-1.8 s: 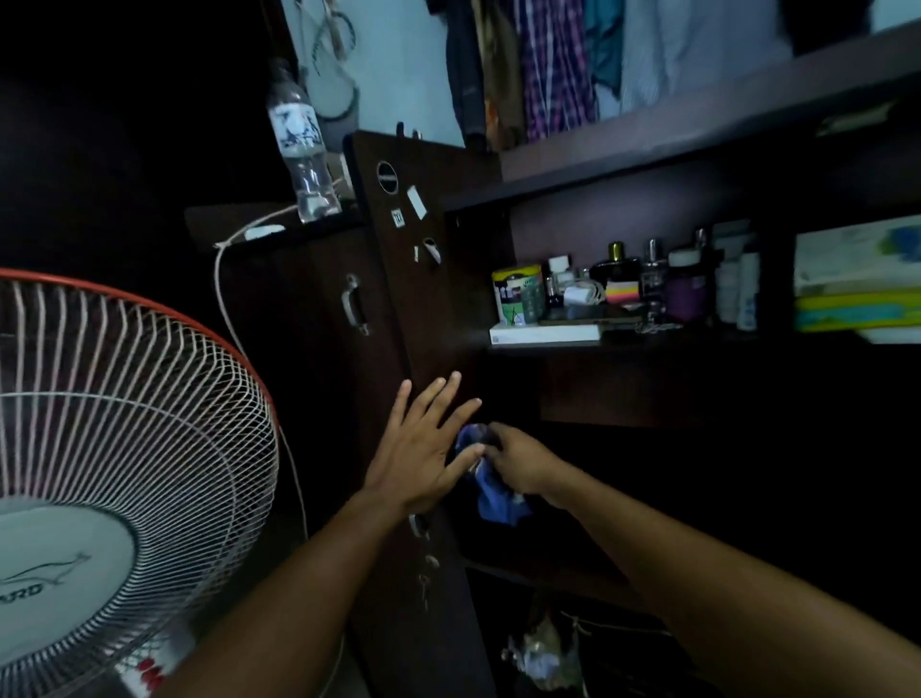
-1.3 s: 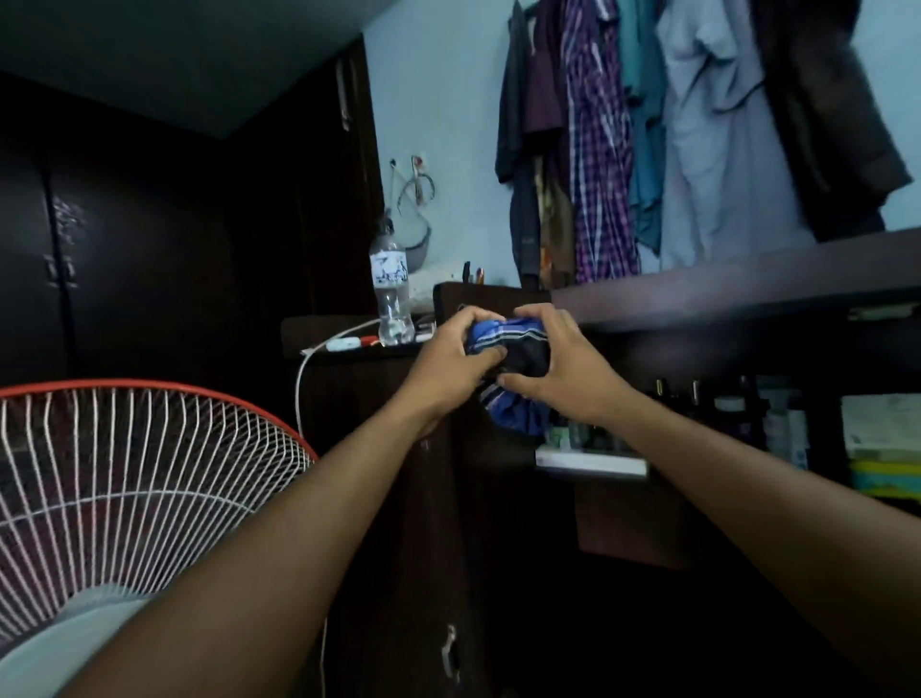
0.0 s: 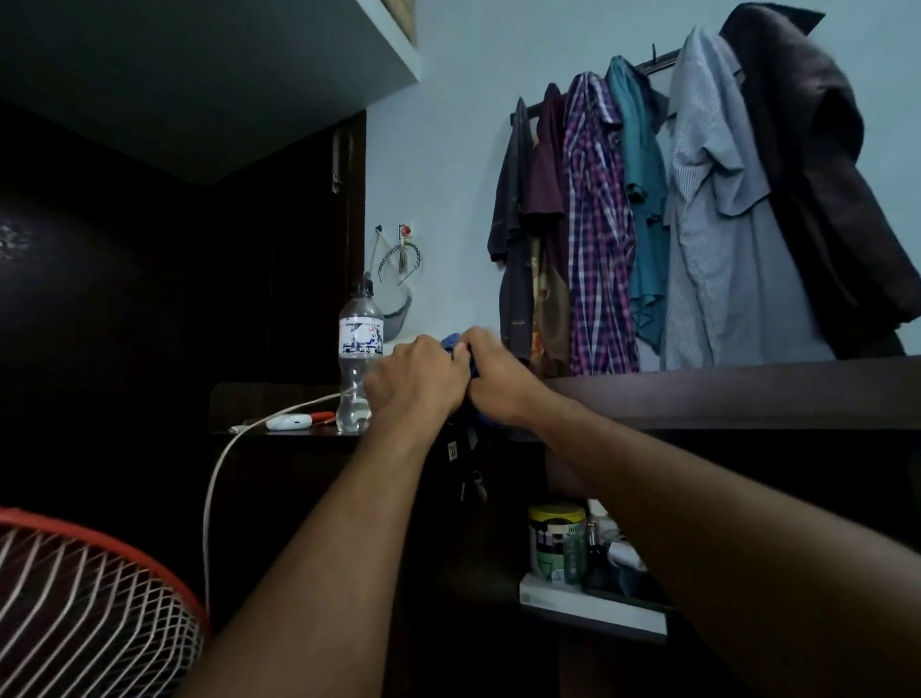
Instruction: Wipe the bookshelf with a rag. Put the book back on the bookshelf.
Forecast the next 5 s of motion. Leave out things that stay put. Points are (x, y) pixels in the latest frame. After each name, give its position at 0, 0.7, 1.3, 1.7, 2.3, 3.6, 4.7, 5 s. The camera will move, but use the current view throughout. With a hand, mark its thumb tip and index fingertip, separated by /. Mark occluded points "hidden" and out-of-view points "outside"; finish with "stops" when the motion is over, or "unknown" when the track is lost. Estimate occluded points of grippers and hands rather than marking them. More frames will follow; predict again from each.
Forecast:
blue striped rag: (458, 353) (428, 346) hidden hidden hidden hidden hidden hidden
left hand: (455, 341)/(421, 357) (616, 337)/(561, 299) unknown
right hand: (478, 384)/(466, 363) (613, 383)/(597, 324) unknown

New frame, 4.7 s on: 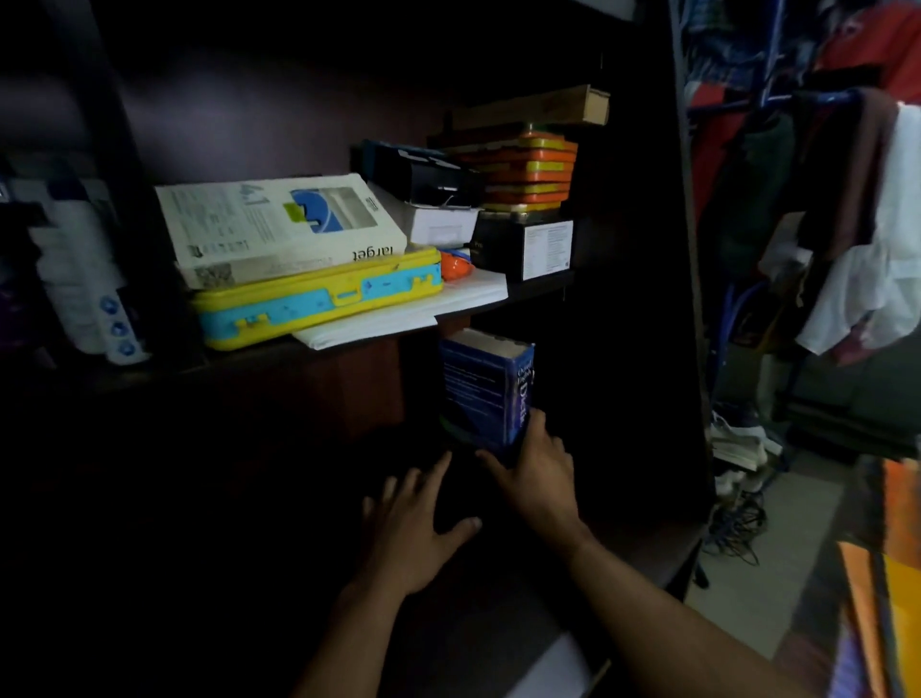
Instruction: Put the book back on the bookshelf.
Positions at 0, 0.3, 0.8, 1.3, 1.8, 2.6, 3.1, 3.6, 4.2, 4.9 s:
blue Oxford English dictionary: (486, 391) (483, 381) (450, 375) stops
Hindi English Malayalam book: hidden hidden hidden hidden hidden hidden hidden (639, 481) (528, 366) (488, 371)
left hand: (477, 514)/(443, 444) (464, 503)/(438, 447) (464, 504)/(441, 445) (548, 535)/(546, 491) unknown
right hand: (479, 453)/(515, 411) (476, 438)/(521, 397) (458, 461)/(471, 401) (566, 600)/(572, 510) unknown

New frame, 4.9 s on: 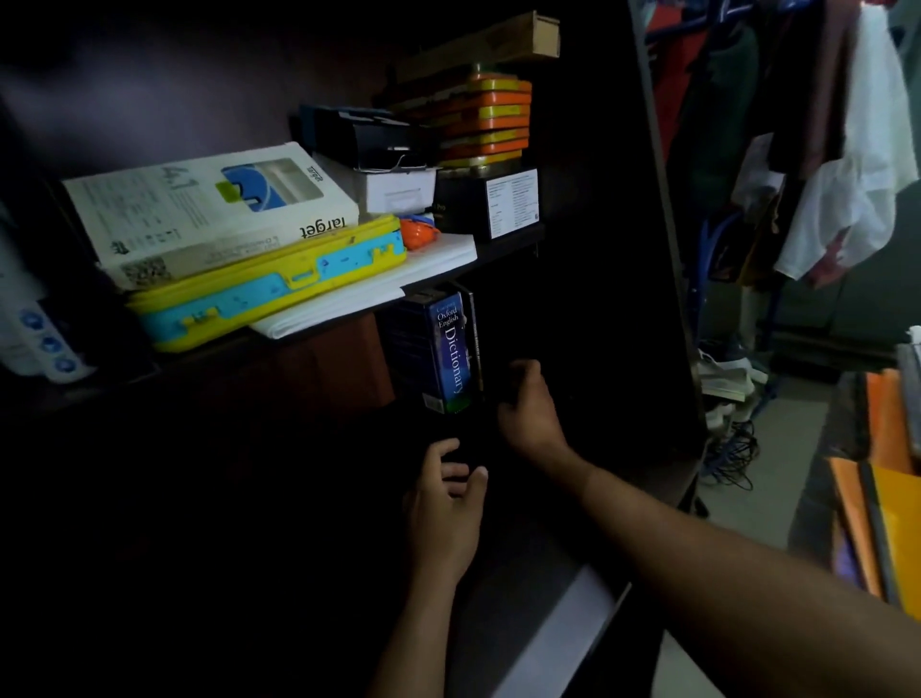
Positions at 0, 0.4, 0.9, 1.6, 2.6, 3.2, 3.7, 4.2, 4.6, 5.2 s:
blue Oxford English dictionary: (435, 348) (435, 348) (435, 348) (435, 348) (435, 348) (434, 353) (405, 366) (402, 373) (429, 366) (431, 364)
worn coverless white book: outside outside outside outside (542, 402) (528, 388) (505, 382) (477, 357) (480, 353) (473, 340)
left hand: (479, 467)/(461, 439) (735, 536)/(727, 489) unknown
right hand: (504, 407)/(512, 364) (782, 627)/(780, 553) unknown

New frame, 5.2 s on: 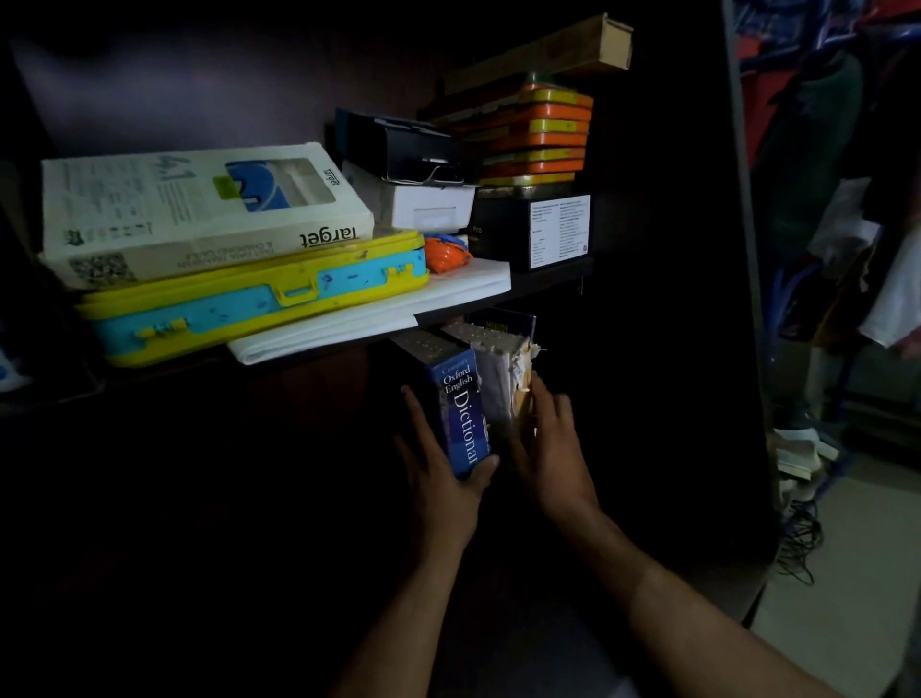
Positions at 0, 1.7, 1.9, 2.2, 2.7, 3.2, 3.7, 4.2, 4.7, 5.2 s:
blue Oxford English dictionary: (450, 399) (469, 383) (474, 387) (476, 376) stops
left hand: (499, 456)/(403, 389) (503, 453)/(460, 386) (550, 462)/(484, 390) (817, 533)/(643, 402) unknown
right hand: (498, 425)/(531, 367) (586, 456)/(569, 424) (616, 451)/(604, 416) (792, 557)/(776, 496) unknown

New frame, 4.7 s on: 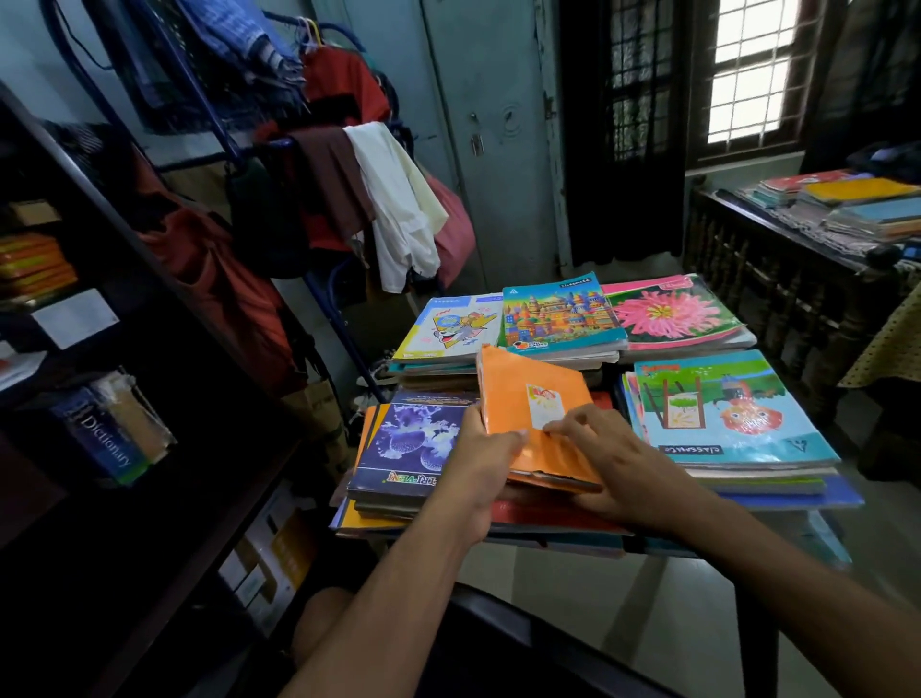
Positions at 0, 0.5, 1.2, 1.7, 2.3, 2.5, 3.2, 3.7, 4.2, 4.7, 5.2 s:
orange notebook: (538, 414) (477, 384) (138, 518) (29, 513) (41, 481) (42, 469) (26, 461) (6, 448) (15, 444) outside outside
orange notebook: hidden (477, 391) (160, 539) (67, 600) (78, 584) (75, 589) (67, 591) (52, 602) (52, 602) (52, 602) (50, 589)
orange notebook: hidden (461, 402) (17, 585) outside outside outside outside stops
left hand: (526, 433)/(511, 410) (439, 367)/(469, 388) (42, 533)/(94, 529) outside outside outside (13, 606)/outside (94, 464)/(53, 458) (93, 474)/(57, 457) (44, 524)/(43, 502) (3, 566)/outside
right hand: (562, 492)/(541, 425) (507, 405)/(494, 380) (170, 541)/(166, 522) (41, 472)/(55, 458) (101, 508)/(112, 502) (103, 496)/(113, 495) (114, 491)/(117, 472) (105, 505)/(92, 481) (115, 504)/(99, 475) (114, 510)/(96, 479) (83, 545)/(64, 537)

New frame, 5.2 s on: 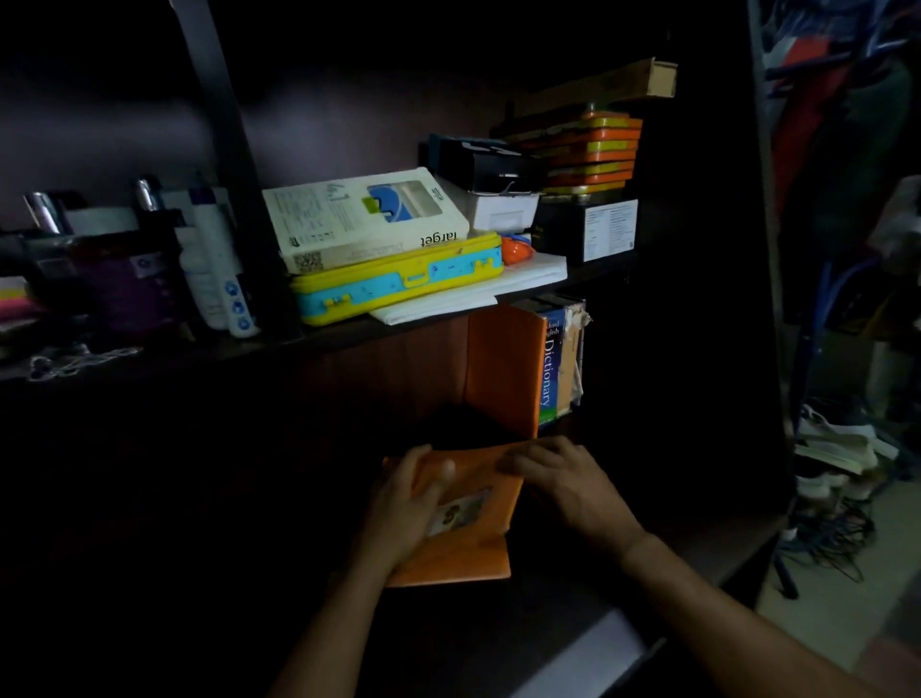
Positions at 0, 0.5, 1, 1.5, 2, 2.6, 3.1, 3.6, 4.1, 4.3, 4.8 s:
orange notebook: (463, 504) (499, 409) (530, 401) (532, 394) (522, 390) (511, 387) (508, 368) (508, 368) hidden hidden hidden
orange notebook: (453, 558) (453, 558) (439, 516) (446, 535) (459, 537) (463, 531) (463, 530) (515, 392) (536, 371) (535, 378) (513, 372)
left hand: (450, 460)/(434, 444) (464, 498)/(454, 451) (464, 499)/(458, 459) (471, 505)/(457, 462) (468, 498)/(433, 459) (451, 488)/(404, 454) (411, 440)/(403, 422) (493, 502)/(469, 432) (553, 461)/(497, 391) (550, 462)/(503, 400) (531, 454)/(495, 397)
right hand: (511, 486)/(494, 460) (545, 444)/(541, 422) (544, 439)/(552, 407) (542, 451)/(555, 409) (541, 449)/(561, 432) (538, 455)/(542, 431) (509, 496)/(491, 448) (545, 447)/(547, 436) (541, 446)/(551, 414) (538, 447)/(553, 404) (525, 454)/(542, 400)

